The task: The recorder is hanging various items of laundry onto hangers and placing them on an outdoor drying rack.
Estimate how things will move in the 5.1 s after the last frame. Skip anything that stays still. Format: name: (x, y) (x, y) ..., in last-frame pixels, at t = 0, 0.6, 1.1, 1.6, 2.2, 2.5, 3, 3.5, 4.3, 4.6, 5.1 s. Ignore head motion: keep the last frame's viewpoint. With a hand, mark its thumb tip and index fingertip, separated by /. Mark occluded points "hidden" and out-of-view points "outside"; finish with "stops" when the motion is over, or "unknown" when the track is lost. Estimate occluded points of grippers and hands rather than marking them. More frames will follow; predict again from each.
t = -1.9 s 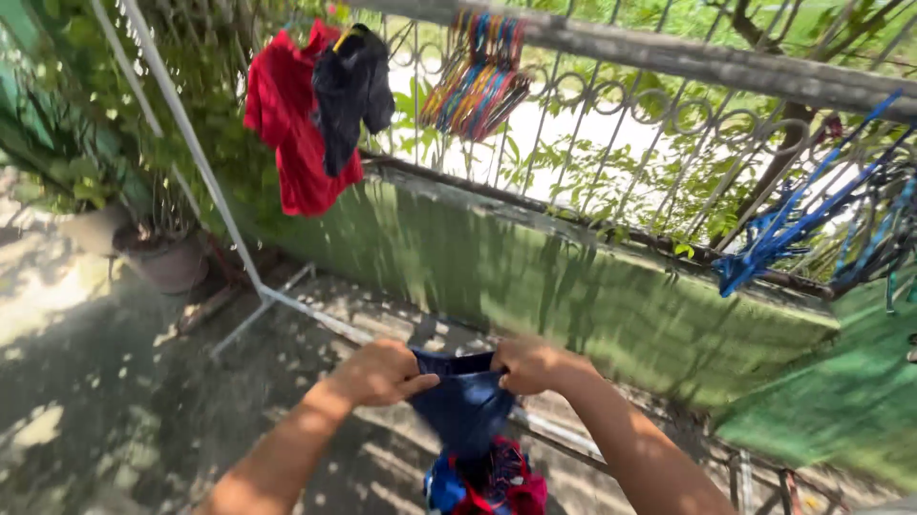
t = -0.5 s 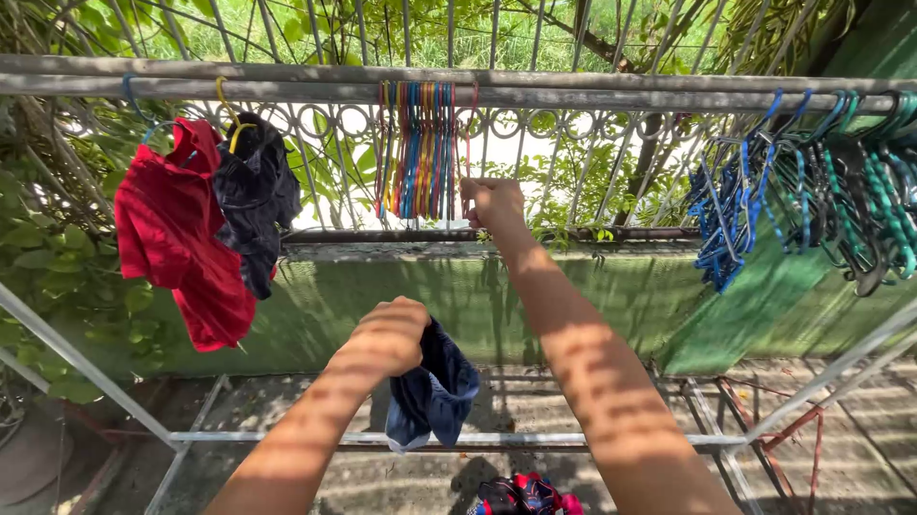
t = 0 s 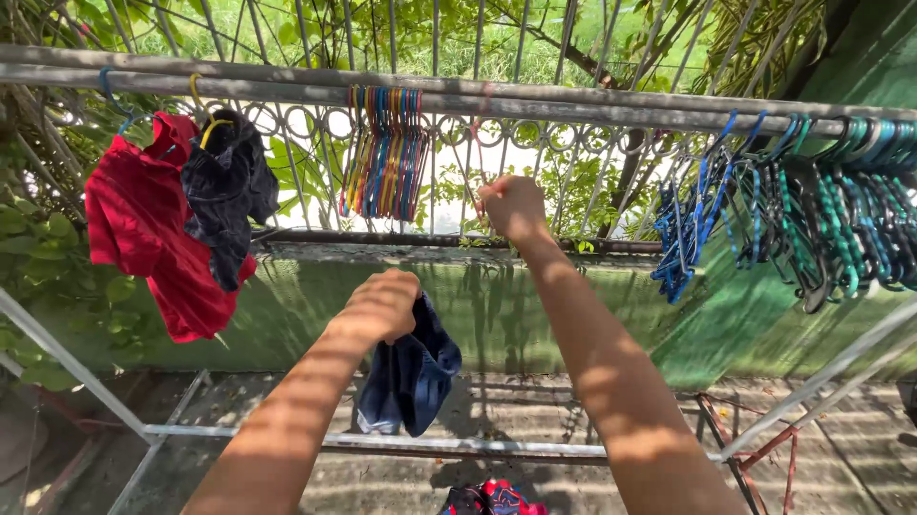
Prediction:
navy baby pants with white cuffs: (410, 369) (445, 366) (400, 374) (396, 386) (354, 364) (359, 355) (422, 360) (384, 271) (289, 226) stops
pink plastic hanger: (476, 164) (550, 296) (452, 317) (400, 354) (318, 318) (301, 303) (351, 263) (329, 132) (304, 132) hidden hidden
left hand: (403, 303)/(407, 288) (461, 322)/(476, 299) (353, 338)/(383, 309) (285, 344)/(326, 338) (306, 321)/(307, 317) (299, 308)/(297, 303) (288, 248)/(311, 233) (328, 197)/(327, 177) (336, 274)/(330, 251) (376, 448)/(378, 439) outside
right hand: (486, 190)/(483, 193) (518, 328)/(502, 330) (524, 354)/(516, 355) (490, 364)/(471, 355) (412, 331)/(396, 322) (335, 331)/(330, 306) (388, 299)/(386, 292) (340, 165)/(345, 166) (346, 250)/(355, 233) (454, 425)/(452, 424) outside

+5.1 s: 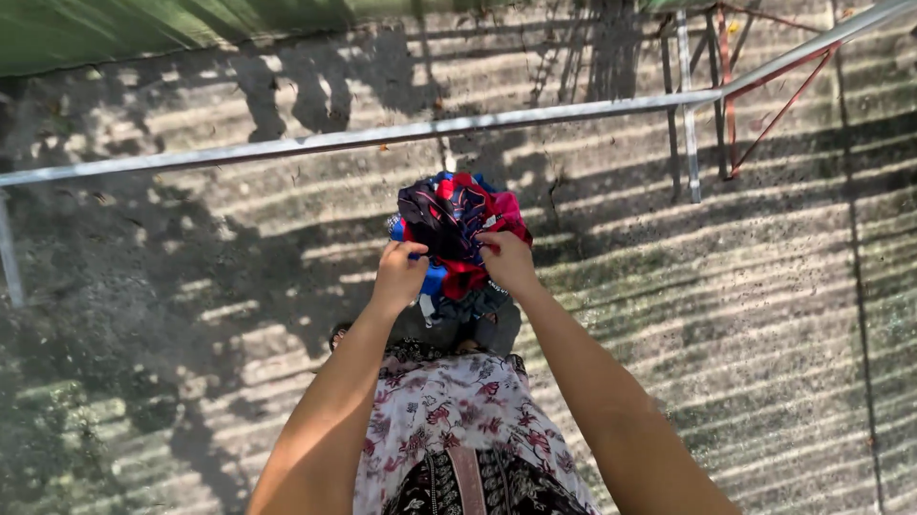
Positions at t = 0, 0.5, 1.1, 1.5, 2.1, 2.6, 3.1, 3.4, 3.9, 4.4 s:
small black underwear: (427, 217) (427, 217) (459, 174) (533, 124) outside (595, 124) (787, 67) (814, 62) outside outside
left hand: (425, 257)/(423, 246) (420, 271)/(416, 261) (380, 151)/(400, 152) (529, 134)/(509, 120) outside (637, 52)/outside outside outside outside outside
right hand: (483, 245)/(482, 234) (460, 255)/(458, 239) (527, 132)/(524, 121) outside outside outside outside outside outside outside

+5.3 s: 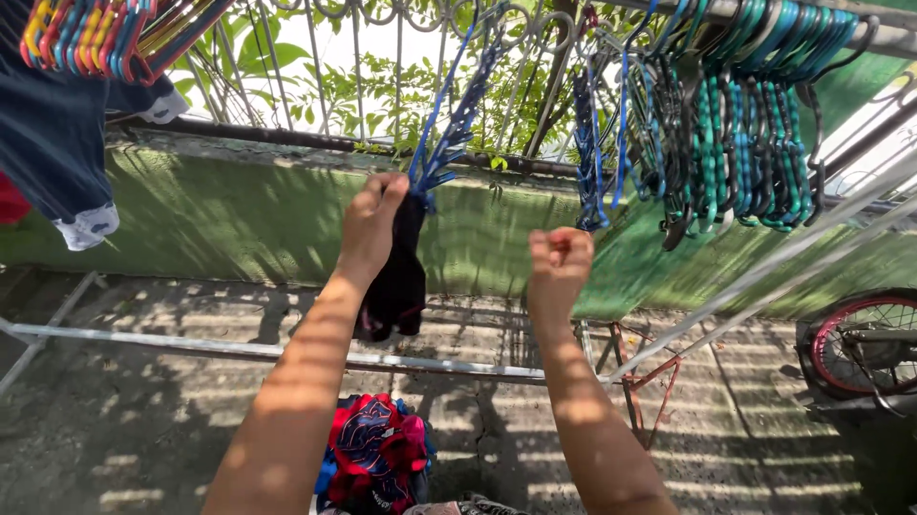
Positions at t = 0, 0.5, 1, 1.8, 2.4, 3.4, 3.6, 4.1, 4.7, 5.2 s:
small black underwear: (397, 279) (420, 277) (397, 283) (495, 268) (513, 251) (356, 248) stops
blue clip hanger: (451, 122) (456, 134) (456, 134) (489, 113) (481, 116) hidden hidden (474, 121) stops
navy and orange striped pants: (370, 436) (370, 436) (370, 436) (370, 436) (370, 436) (370, 436) (370, 436) (343, 429) (320, 374) (347, 346)
left hand: (404, 182)/(406, 183) (415, 232)/(423, 219) (399, 249)/(389, 226) (476, 230)/(474, 228) (486, 213)/(490, 213) (350, 446)/(347, 445) (343, 473)/(341, 471) (309, 428)/(307, 412) (263, 367)/(275, 399) (287, 335)/(293, 312)
right hand: (544, 226)/(564, 234) (444, 222)/(441, 237) (425, 263)/(437, 263) (500, 202)/(504, 203) (495, 202)/(501, 209) (374, 480)/(369, 460) (376, 497)/(369, 479) (339, 408)/(352, 397) (333, 334)/(319, 335) (384, 348)/(369, 343)

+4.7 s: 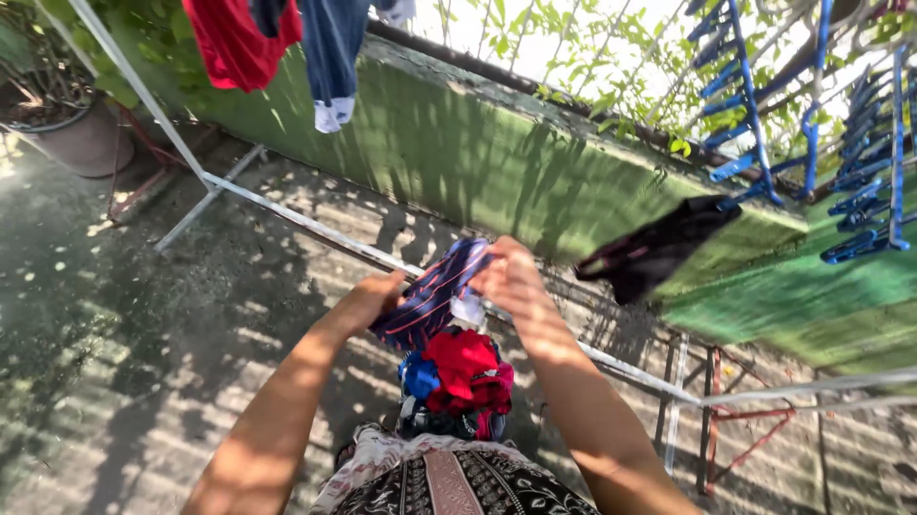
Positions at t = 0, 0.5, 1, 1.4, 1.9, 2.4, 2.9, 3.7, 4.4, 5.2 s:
navy and orange striped pants: (434, 296) (465, 280) (496, 276) (494, 273) (474, 291) (524, 307) (479, 262) (413, 196) (420, 169) (428, 192)
pink plastic hanger: hidden hidden hidden hidden hidden hidden hidden outside (568, 37) (459, 148)
left hand: (401, 277)/(402, 307) (437, 258)/(447, 239) (433, 282)/(430, 276) (458, 303)/(441, 287) (450, 292)/(452, 285) (478, 287)/(488, 282) (441, 199)/(451, 187) (419, 106)/(407, 114) (405, 36)/(402, 42) (380, 92)/(396, 86)
right hand: (474, 269)/(460, 266) (504, 295)/(491, 285) (540, 282)/(527, 273) (591, 304)/(578, 294) (524, 315)/(515, 307) (535, 318)/(562, 310) (521, 187)/(520, 200) outside (534, 110)/(498, 116) (451, 156)/(483, 184)

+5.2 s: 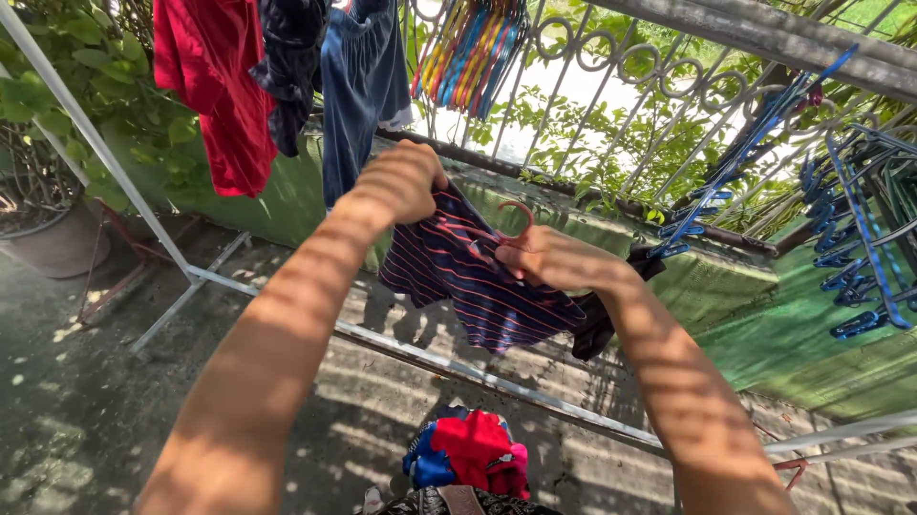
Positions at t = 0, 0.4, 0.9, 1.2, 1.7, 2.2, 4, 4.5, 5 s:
navy baby pants with white cuffs: (358, 86) (376, 58) (340, 97) outside (314, 179) stops
navy and orange striped pants: (473, 279) (414, 254) (377, 103) (367, 51) (362, 169) stops
pink plastic hanger: (504, 240) (433, 152) (411, 9) outside hidden hidden hidden hidden hidden
red baby garment with black bow: (471, 446) (471, 446) (471, 446) (471, 446) (471, 446) (471, 446) (516, 346) (467, 343) (465, 351)
left hand: (425, 194)/(439, 187) (372, 77)/(366, 70) (312, 52)/(325, 29) (341, 58)/(355, 25) (395, 145)/(384, 86) (431, 416)/(438, 389) (501, 347)/(499, 334) (453, 280)/(486, 288) (422, 343)/(446, 351)
right hand: (499, 248)/(527, 270) (433, 187)/(409, 187) (401, 18)/(395, 47) outside (409, 64)/(437, 28) (492, 434)/(492, 429) (603, 320)/(587, 314) (493, 391)/(466, 383) (516, 300)/(495, 305)

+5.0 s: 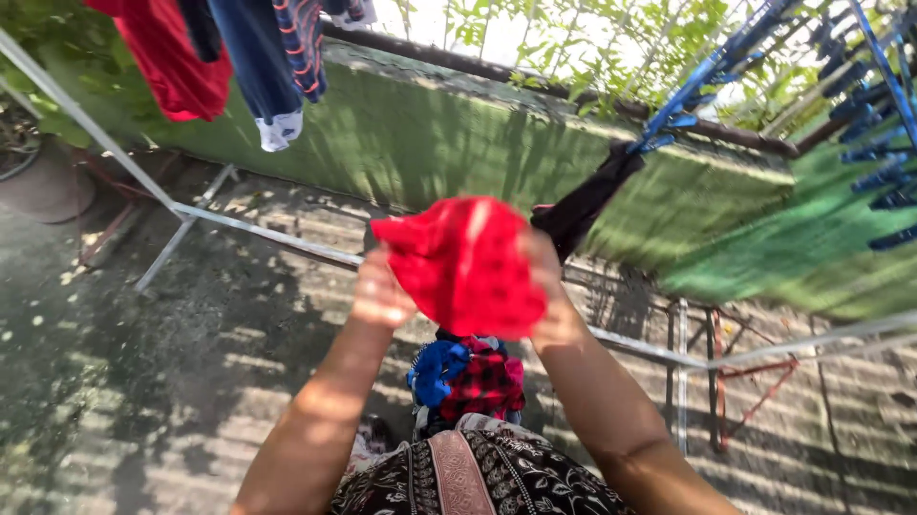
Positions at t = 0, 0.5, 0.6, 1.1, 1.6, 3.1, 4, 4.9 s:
red baby garment with black bow: (464, 267) (422, 292) (419, 272) (434, 276) (434, 272) (545, 192) (467, 260) (480, 284)
left hand: (414, 260)/(441, 268) (397, 351)/(403, 344) (401, 359)/(406, 350) (401, 185)/(454, 209) (353, 198)/(435, 194) (526, 308)/(509, 275) (294, 217)/(398, 191) (441, 277)/(447, 268)
right hand: (516, 208)/(492, 214) (514, 260)/(493, 244) (523, 248)/(503, 227) (527, 270)/(505, 234) (543, 254)/(540, 246) (628, 158)/(662, 56) (652, 164)/(662, 128) (555, 238)/(554, 237)

